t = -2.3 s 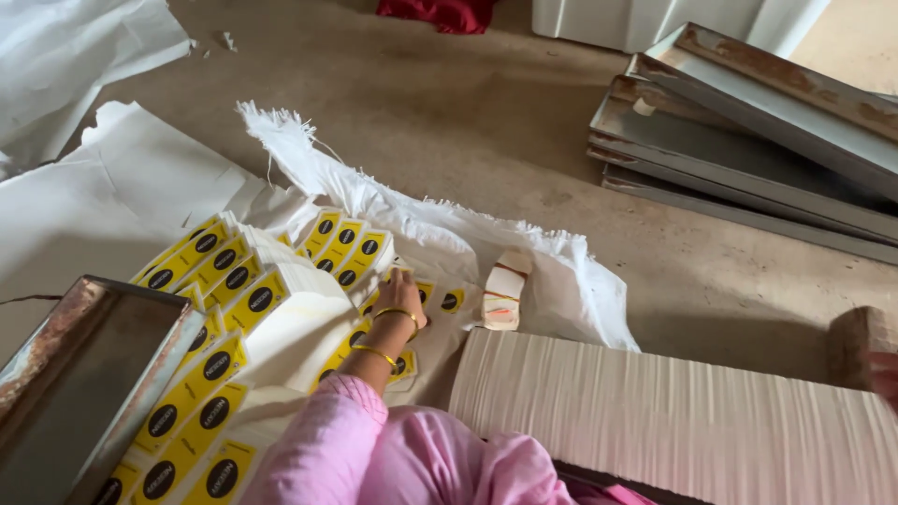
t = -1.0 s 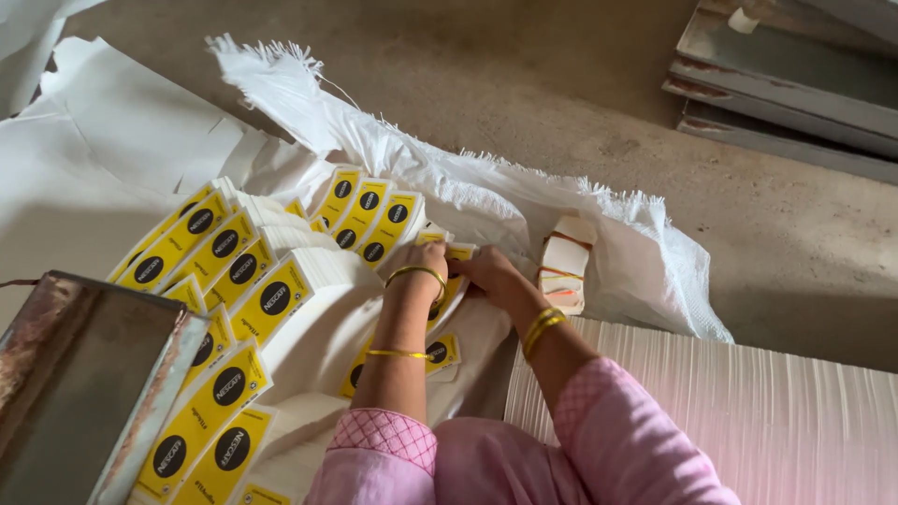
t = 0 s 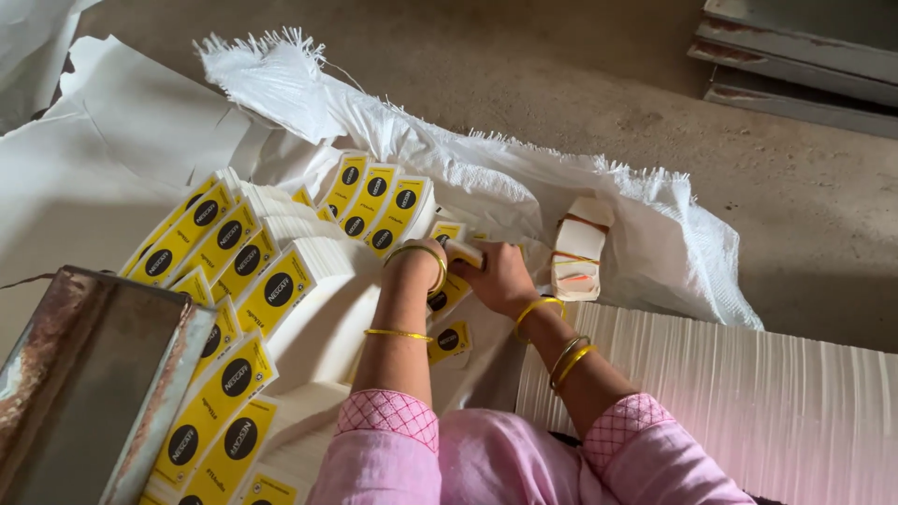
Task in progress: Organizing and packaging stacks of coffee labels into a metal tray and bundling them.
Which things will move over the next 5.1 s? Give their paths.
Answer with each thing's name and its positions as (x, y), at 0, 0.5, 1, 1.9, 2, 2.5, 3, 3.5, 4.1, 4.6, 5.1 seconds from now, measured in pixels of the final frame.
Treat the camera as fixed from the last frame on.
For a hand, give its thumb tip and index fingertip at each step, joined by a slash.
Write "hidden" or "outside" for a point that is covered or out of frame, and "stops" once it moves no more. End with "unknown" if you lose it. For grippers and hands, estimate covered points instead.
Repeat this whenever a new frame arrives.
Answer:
thick stack of yellow Nescafe labels: (449, 278) (440, 274) (453, 276) (452, 292) (449, 292) (450, 287) (449, 287) (440, 289) (437, 279) (440, 288) (515, 216)
right hand: (455, 265)/(461, 254) (440, 277)/(457, 274) (453, 278)/(454, 273) (444, 303)/(449, 295) (438, 300)/(443, 287) (438, 207)/(447, 231) (451, 234)/(449, 229) (409, 258)/(440, 242) (417, 249)/(445, 235) (418, 249)/(443, 235) (540, 142)/(563, 149)

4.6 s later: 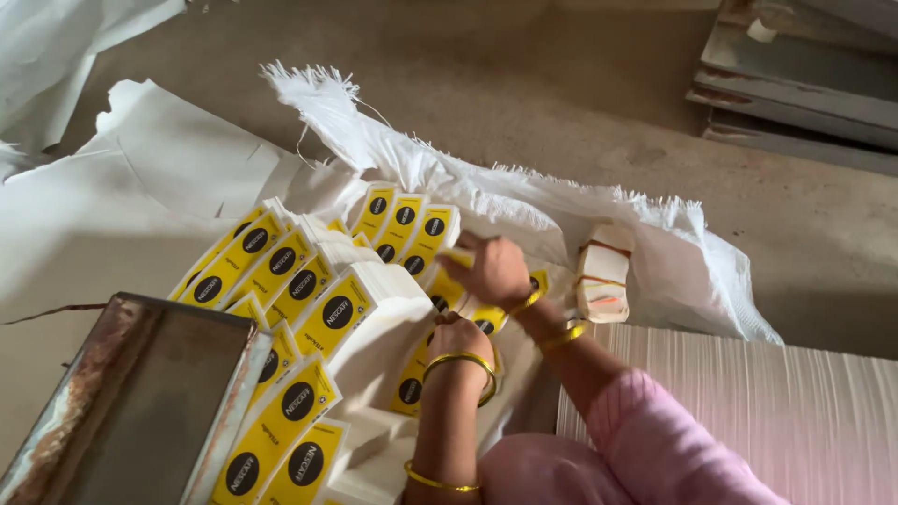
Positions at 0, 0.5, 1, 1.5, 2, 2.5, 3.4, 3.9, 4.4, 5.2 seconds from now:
thick stack of yellow Nescafe labels: (456, 292) (536, 217) outside outside outside outside outside outside outside outside
left hand: (472, 339)/(456, 327) (455, 330)/(445, 325) outside/(689, 488) outside outside/(434, 503) outside outside outside outside/(483, 495) outside/(475, 500)
right hand: (438, 255)/(458, 244) (558, 155)/(575, 162) (625, 431)/(660, 400) outside outside outside outside outside outside/(673, 501) outside

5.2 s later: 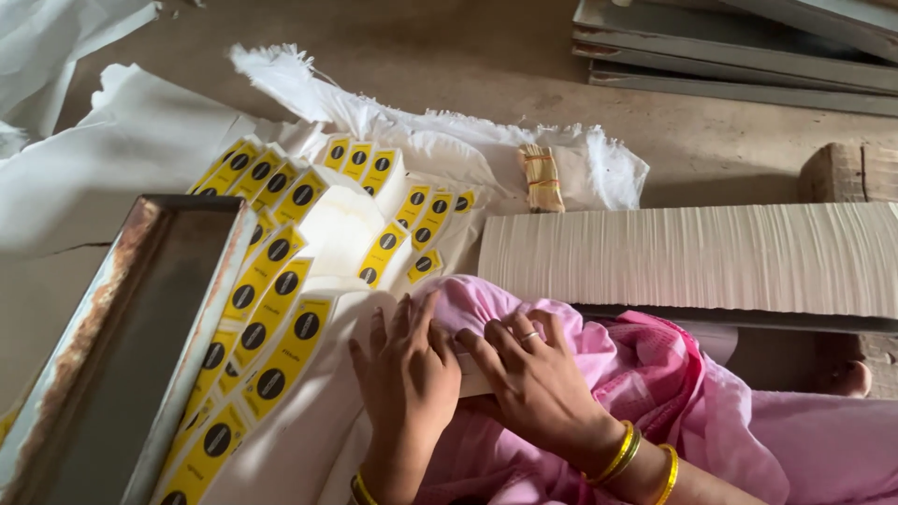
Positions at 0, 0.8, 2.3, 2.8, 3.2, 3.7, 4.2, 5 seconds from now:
thick stack of yellow Nescafe labels: (474, 373) (428, 361) (518, 271) outside outside outside outside outside
thin stack of yellow Nescafe labels: outside outside outside outside (864, 313) (849, 306) (857, 303) (856, 318)
left hand: (438, 325)/(427, 290) (332, 386)/(351, 339) unknown
right hand: (469, 405)/(469, 334) (434, 391)/(440, 329) (570, 313)/(572, 302) outside outside outside outside outside

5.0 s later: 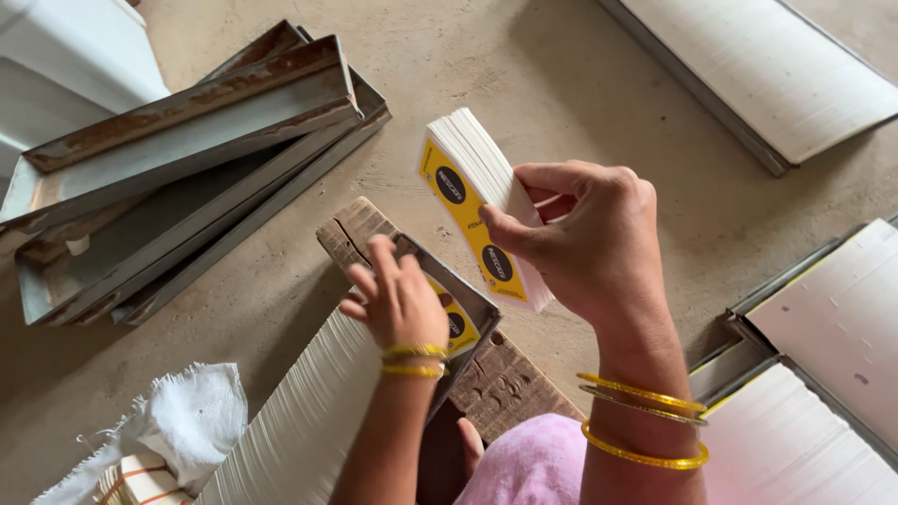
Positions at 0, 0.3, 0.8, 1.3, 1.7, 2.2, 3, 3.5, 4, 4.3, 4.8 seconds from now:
thick stack of yellow Nescafe labels: (485, 213) (479, 219) (478, 225) (474, 228) (470, 228) (469, 229) (465, 232) (467, 228) (453, 239) (435, 257) (410, 270)
thin stack of yellow Nescafe labels: (449, 314) (436, 317) (428, 325) (442, 333) (422, 318) (418, 317) (431, 327) (431, 330) (434, 338) (407, 329) (375, 318)
left hand: (434, 291)/(413, 284) (411, 290)/(405, 271) (398, 301)/(404, 286) (434, 311)/(437, 310) (454, 340)/(451, 334) (452, 343)/(452, 343) (444, 330)/(453, 321) (445, 329)/(448, 334) (440, 326)/(450, 324) (424, 362)/(430, 359) (445, 364)/(427, 348)
right hand: (491, 214)/(513, 175) (485, 219)/(506, 179) (481, 223)/(502, 184) (475, 229)/(499, 185) (473, 227)/(498, 185) (473, 229)/(495, 187) (467, 234)/(487, 186) (469, 230)/(489, 183) (456, 246)/(472, 195) (435, 267)/(449, 225) (409, 295)/(426, 256)

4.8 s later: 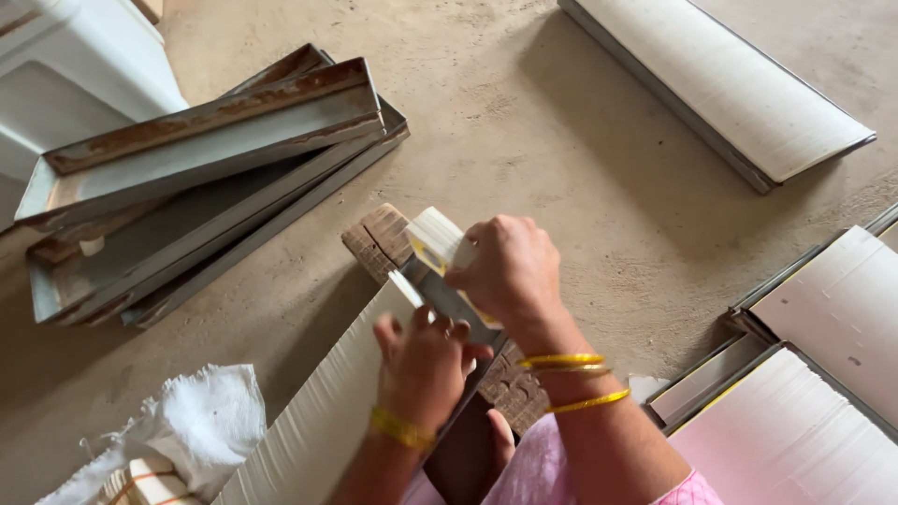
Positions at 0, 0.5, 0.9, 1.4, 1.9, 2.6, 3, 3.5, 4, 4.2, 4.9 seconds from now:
thick stack of yellow Nescafe labels: (452, 257) (434, 287) (434, 308) (449, 316) (446, 314) (444, 316) (444, 309) (443, 309) (446, 307) (450, 304) (454, 317)
thin stack of yellow Nescafe labels: (418, 302) (426, 322) hidden hidden hidden hidden hidden hidden hidden hidden hidden
left hand: (481, 345)/(462, 333) (429, 334)/(417, 330) (419, 330)/(383, 309) (455, 349)/(391, 299) (487, 372)/(428, 315) (473, 378)/(442, 325) (474, 380)/(446, 339) (471, 376)/(451, 352) (472, 375)/(446, 349) (479, 379)/(437, 335) (490, 376)/(450, 319)
right hand: (452, 279)/(466, 245) (440, 306)/(454, 282) (428, 327)/(446, 291) (422, 295)/(425, 269) (427, 295)/(418, 268) (432, 302)/(419, 276) (454, 327)/(427, 268) (442, 331)/(426, 267) (446, 330)/(433, 266) (452, 329)/(437, 264) (445, 303)/(416, 266)

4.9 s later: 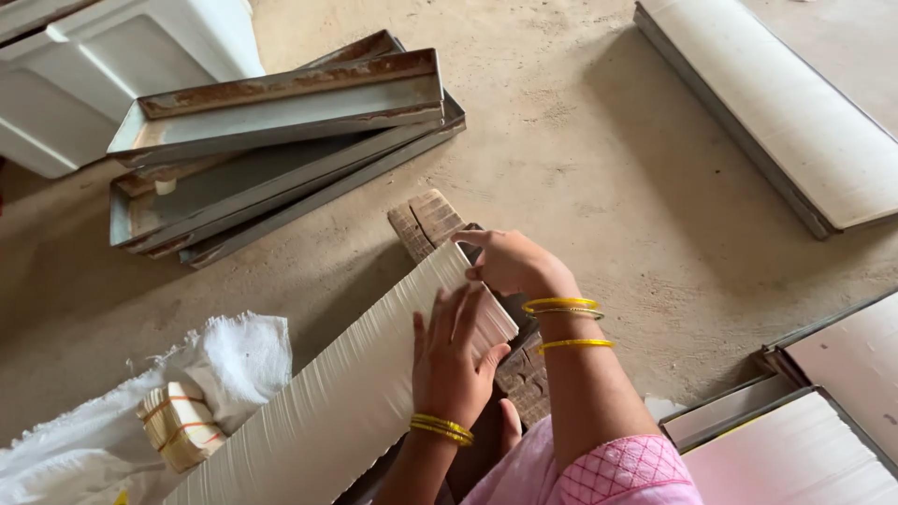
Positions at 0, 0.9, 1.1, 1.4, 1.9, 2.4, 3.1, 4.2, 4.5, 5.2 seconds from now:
bunch of yellow Nescafe labels: hidden outside (141, 497) outside outside outside outside (102, 469) outside outside
left hand: (508, 347)/(481, 285) (149, 472)/(123, 482) (169, 468)/(166, 443) (133, 476)/(143, 458) (102, 504)/(108, 490) outside outside (46, 466)/(42, 488) outside outside

